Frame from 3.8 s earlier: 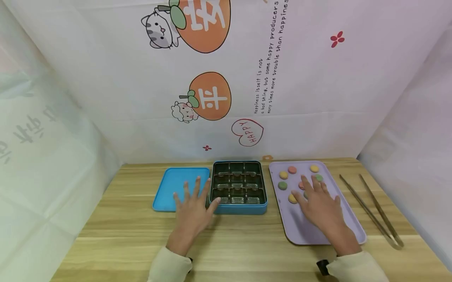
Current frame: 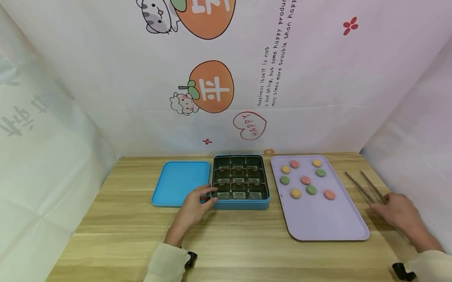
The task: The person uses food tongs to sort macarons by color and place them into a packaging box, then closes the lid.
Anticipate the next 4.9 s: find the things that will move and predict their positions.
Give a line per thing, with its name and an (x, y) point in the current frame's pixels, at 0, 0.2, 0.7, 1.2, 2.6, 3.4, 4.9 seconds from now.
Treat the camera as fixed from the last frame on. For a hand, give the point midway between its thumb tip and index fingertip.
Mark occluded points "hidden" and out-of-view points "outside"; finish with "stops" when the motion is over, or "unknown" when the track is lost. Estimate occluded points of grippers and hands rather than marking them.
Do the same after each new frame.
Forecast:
metal food tongs: (378, 202) (380, 201) (383, 198) (362, 188) (341, 175) (342, 177) (280, 194)
yellow macaron: (317, 163) (317, 163) (317, 163) (317, 163) (315, 161) (315, 160) (244, 180)
right hand: (384, 204) (386, 199) (386, 196) (366, 189) (348, 183) (349, 184) (286, 198)

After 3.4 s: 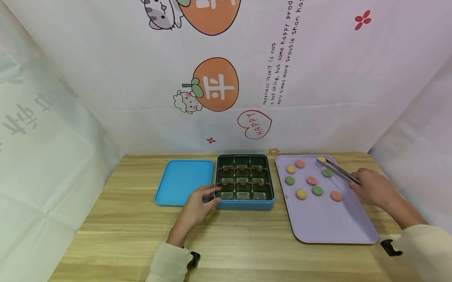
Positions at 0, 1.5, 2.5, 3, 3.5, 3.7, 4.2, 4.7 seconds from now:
metal food tongs: (351, 179) (288, 196) (263, 199) (261, 197) (257, 193) (257, 194) (258, 194) (286, 191)
yellow macaron: (321, 160) (249, 181) (227, 190) (226, 190) (226, 192) stops
right hand: (358, 186) (292, 199) (265, 201) (265, 200) (262, 197) (262, 197) (266, 197) (291, 195)

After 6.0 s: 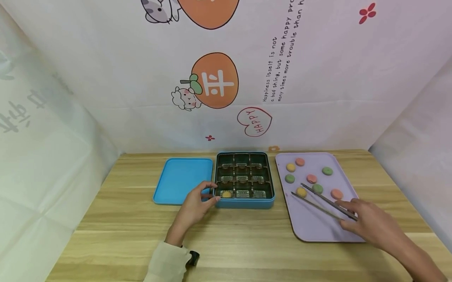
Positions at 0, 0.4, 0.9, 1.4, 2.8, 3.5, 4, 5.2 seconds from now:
metal food tongs: (336, 211) (336, 212) (335, 212) (335, 212) (322, 198) (287, 194) (268, 190) (256, 182)
yellow macaron: (301, 192) (301, 192) (300, 191) (301, 191) (283, 174) (249, 174) (233, 175) (226, 172)
right hand: (342, 213) (341, 214) (341, 217) (340, 217) (325, 201) (289, 193) (270, 189) (257, 182)

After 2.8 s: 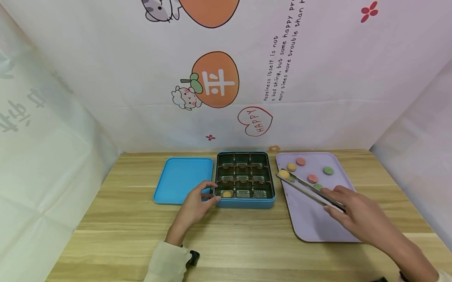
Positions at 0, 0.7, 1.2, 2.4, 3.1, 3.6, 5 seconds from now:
metal food tongs: (323, 198) (287, 193) (268, 190) (256, 182) (255, 182) (258, 181) (315, 177)
yellow macaron: (284, 174) (249, 173) (234, 175) (226, 172) (227, 179) stops
right hand: (326, 201) (289, 193) (271, 189) (258, 182) (257, 182) (260, 180) (319, 183)

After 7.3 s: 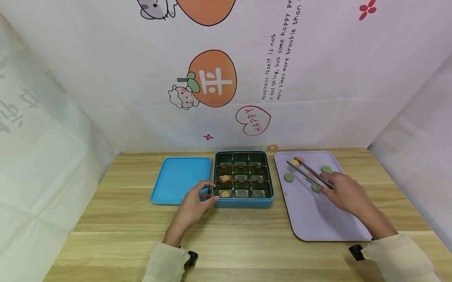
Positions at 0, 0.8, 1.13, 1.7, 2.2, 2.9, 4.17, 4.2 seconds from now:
metal food tongs: (320, 180) (310, 175) (300, 174) (272, 172) (255, 172) (250, 171) stops
yellow macaron: (294, 163) (281, 155) (271, 154) (244, 153) (230, 158) (226, 158) (224, 164) (224, 164)
right hand: (325, 183) (313, 179) (302, 175) (276, 170) (260, 171) (253, 171) stops

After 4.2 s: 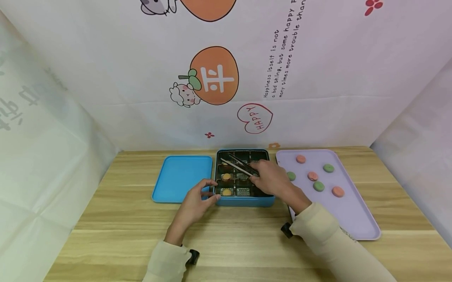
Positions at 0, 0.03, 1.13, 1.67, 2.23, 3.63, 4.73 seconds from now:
metal food tongs: (251, 171) (252, 171) (296, 180) (335, 201) (342, 201) (338, 197) (338, 194)
right hand: (255, 170) (255, 170) (300, 183) (340, 201) (348, 201) (343, 196) (344, 195)

